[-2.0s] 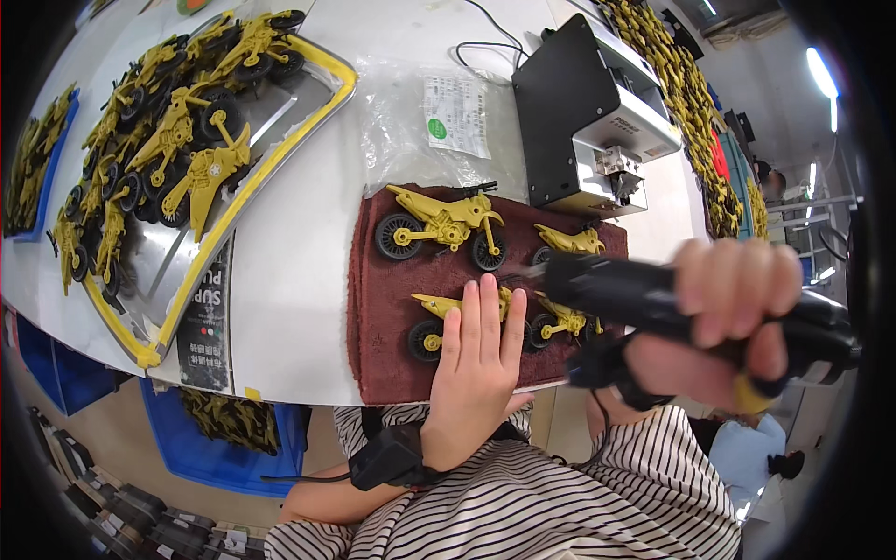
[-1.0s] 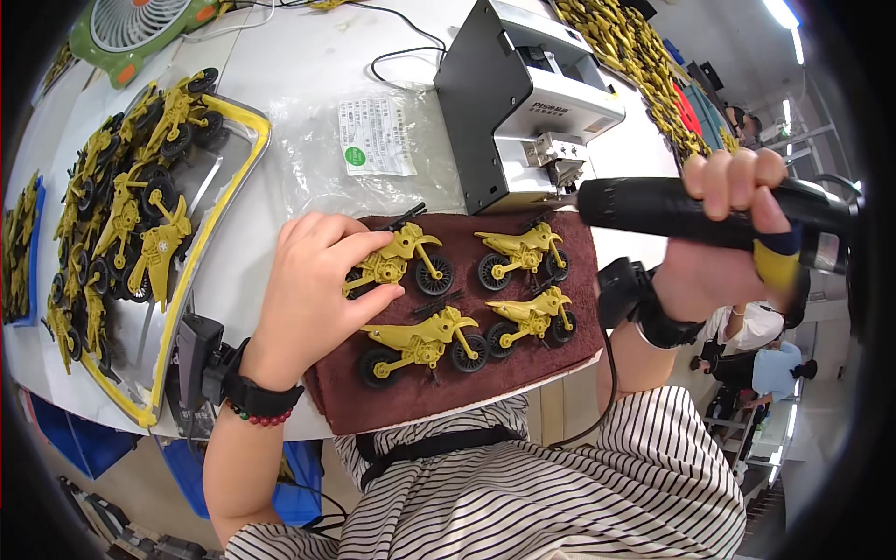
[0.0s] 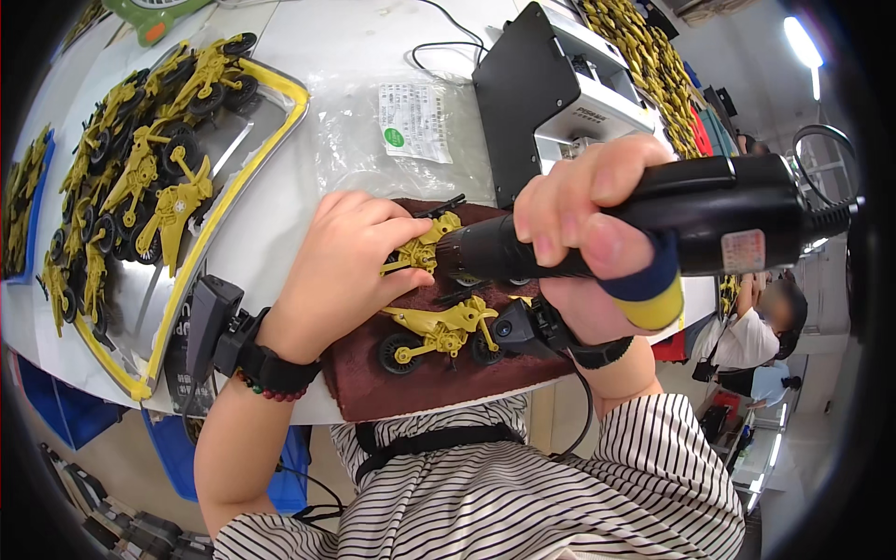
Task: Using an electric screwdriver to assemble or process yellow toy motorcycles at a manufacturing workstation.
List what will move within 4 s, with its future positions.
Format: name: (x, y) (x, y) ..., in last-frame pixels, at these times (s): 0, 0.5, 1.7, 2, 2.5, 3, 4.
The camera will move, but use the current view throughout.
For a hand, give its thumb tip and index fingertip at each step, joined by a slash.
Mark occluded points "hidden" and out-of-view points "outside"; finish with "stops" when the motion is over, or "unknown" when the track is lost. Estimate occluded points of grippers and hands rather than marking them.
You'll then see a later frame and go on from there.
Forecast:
black electric screwdriver: (630, 224) (607, 247) (704, 222) (640, 184) (615, 162) (664, 194) (665, 252)
right hand: (596, 230)/(613, 183) (483, 267)/(539, 213) (746, 207)/(742, 184) (595, 175)/(612, 137) (545, 162)/(567, 143) (631, 187)/(660, 153) (675, 265)/(684, 227)

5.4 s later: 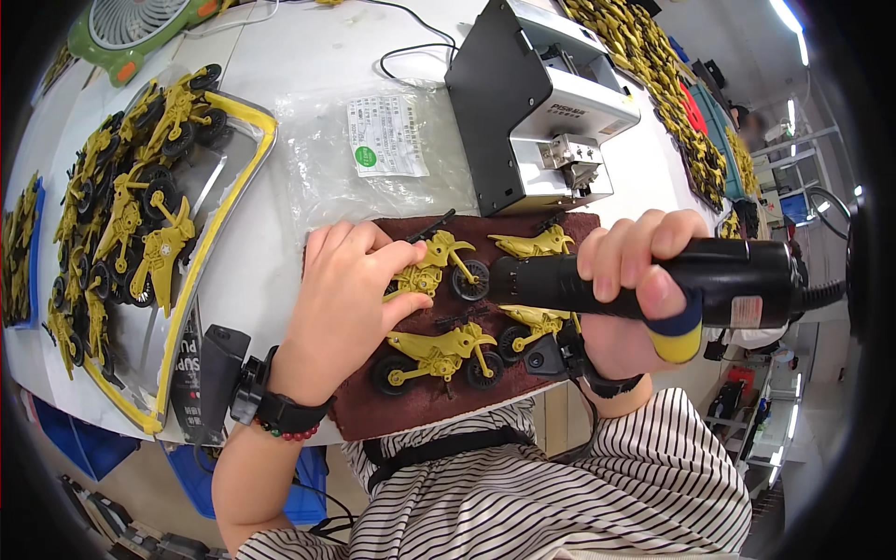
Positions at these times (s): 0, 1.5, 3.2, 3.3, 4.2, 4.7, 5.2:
black electric screwdriver: (647, 283) (704, 165) (731, 197) (728, 191) (563, 152) (454, 118) (733, 282)
yellow toy motorcycle: (424, 267) (416, 274) (413, 273) (413, 273) (417, 276) (413, 275) (403, 276)
left hand: (423, 303)/(417, 255) (522, 328)/(470, 247) (495, 319)/(470, 249) (494, 319)/(470, 249) (503, 319)/(478, 253) (498, 325)/(477, 258) (510, 331)/(457, 253)
right hand: (651, 300)/(669, 250) (723, 136)/(725, 119) (774, 186)/(774, 172) (765, 171)/(765, 161) (459, 179)/(487, 121) (322, 214)/(342, 154) (796, 315)/(807, 273)

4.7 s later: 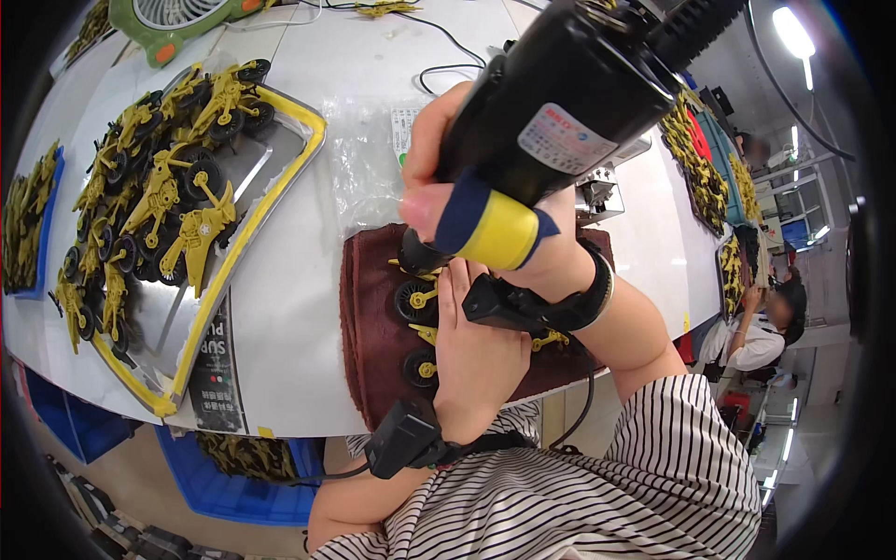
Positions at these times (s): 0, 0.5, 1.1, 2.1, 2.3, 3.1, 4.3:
black electric screwdriver: (532, 133) (730, 281) (645, 308) (642, 302) (644, 298) (642, 296) (640, 303)
yellow toy motorcycle: (441, 277) (437, 275) (493, 257) hidden hidden hidden hidden
yellow toy motorcycle: (427, 344) (427, 344) (500, 338) hidden hidden hidden hidden
yellow toy motorcycle: (550, 265) (550, 265) (550, 265) (560, 281) (455, 329) hidden hidden
yellow toy motorcycle: (549, 337) (549, 337) (549, 337) (559, 345) (474, 380) hidden hidden
left hand: (517, 328)/(502, 263) (530, 332)/(487, 256) (499, 359)/(500, 303) (540, 360)/(562, 316) (460, 412)/(455, 373) (226, 436)/(207, 412) (131, 312)/(107, 270)
right hand: (415, 197)/(436, 149) (785, 306)/(794, 272) (673, 294)/(669, 289) stops

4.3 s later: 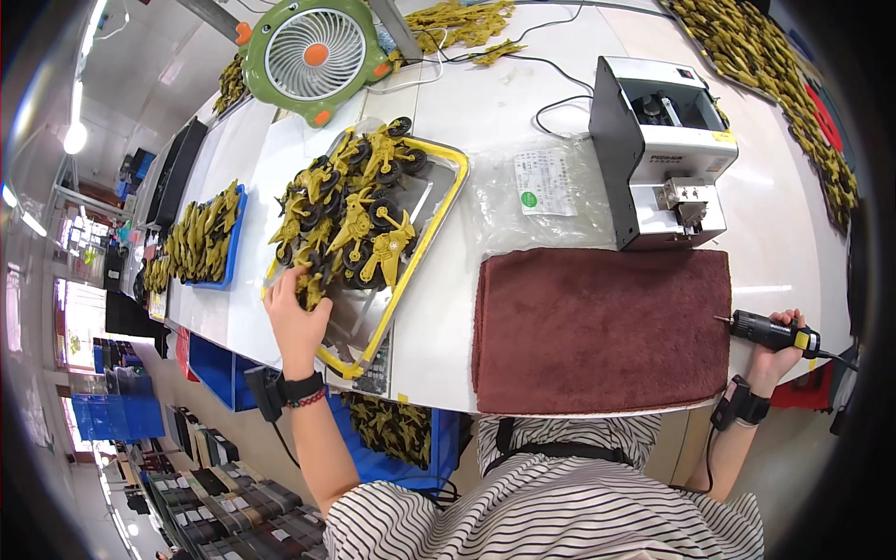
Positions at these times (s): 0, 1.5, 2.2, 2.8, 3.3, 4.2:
yellow toy motorcycle: (308, 284) (676, 316) (676, 316) (676, 316) (683, 318) (675, 285)
yellow toy motorcycle: hidden (571, 351) (584, 354) (595, 356) (604, 353) (604, 353)
left hand: (319, 301)/(302, 271) (554, 365)/(601, 341) (558, 302)/(560, 260) (588, 372)/(608, 349) (668, 328)/(693, 299) (407, 262)/(374, 236)

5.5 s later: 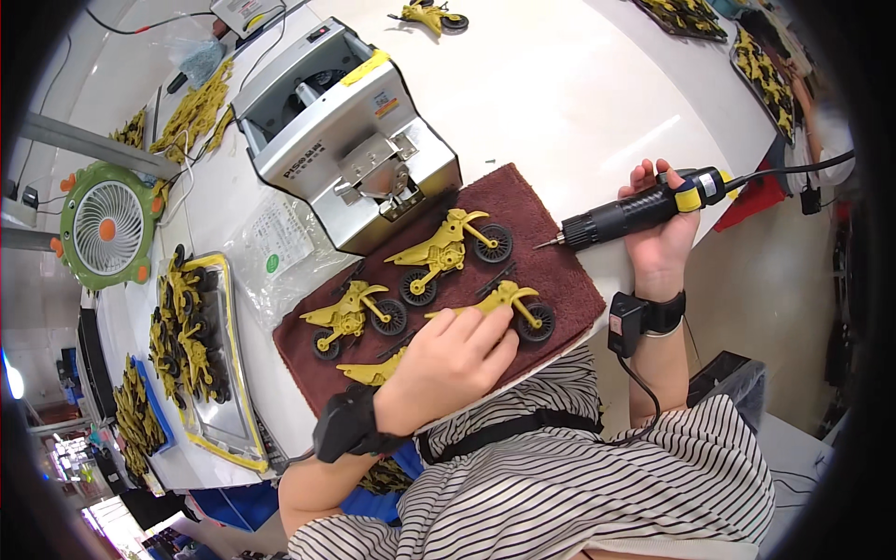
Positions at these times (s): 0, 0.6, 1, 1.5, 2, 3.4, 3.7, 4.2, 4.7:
black electric screwdriver: (640, 210) (676, 197) (372, 124) (380, 171) (448, 210) (446, 185) (462, 159) (449, 159) (418, 180)
yellow toy motorcycle: (447, 252) (452, 249) (456, 243) (459, 242) (459, 242) (464, 242) stops
yellow toy motorcycle: (493, 311) (454, 329) stops
left hand: (492, 354)/(512, 335) (450, 280)/(431, 245) (454, 273)/(434, 245) (456, 274)/(436, 248) stops
right hand: (670, 172)/(660, 163) (738, 176)/(723, 128) outside (313, 94)/(353, 52) (420, 231)/(430, 177) (426, 178)/(446, 124) (425, 169)/(431, 128) (451, 113)/(435, 61) (406, 150)/(411, 82)

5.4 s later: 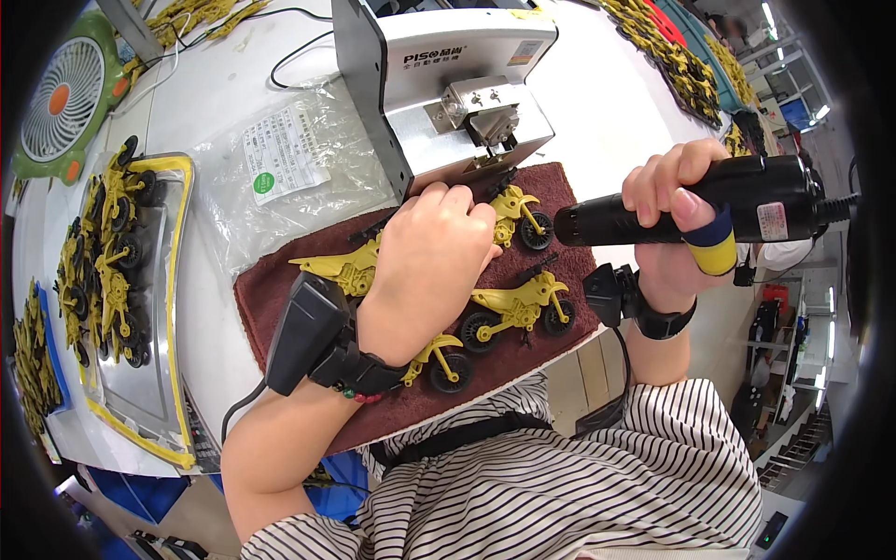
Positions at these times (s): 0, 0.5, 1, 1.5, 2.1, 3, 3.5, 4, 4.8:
black electric screwdriver: (686, 207) (685, 206) (666, 92) (653, 200) (621, 207) (663, 97) (611, 133) (596, 133) (674, 105)
yellow toy motorcycle: (518, 307) (518, 307) (518, 307) (518, 307) (518, 307) (518, 307) (518, 307) (518, 307) (545, 298)
right hand: (683, 205)/(686, 174) (715, 214)/(718, 175) (787, 60)/(742, 24) (699, 209)/(693, 150) (561, 243)/(579, 182) (700, 61)/(689, 42) (570, 136)/(576, 102) (520, 150)/(533, 109) (700, 68)/(692, 51)

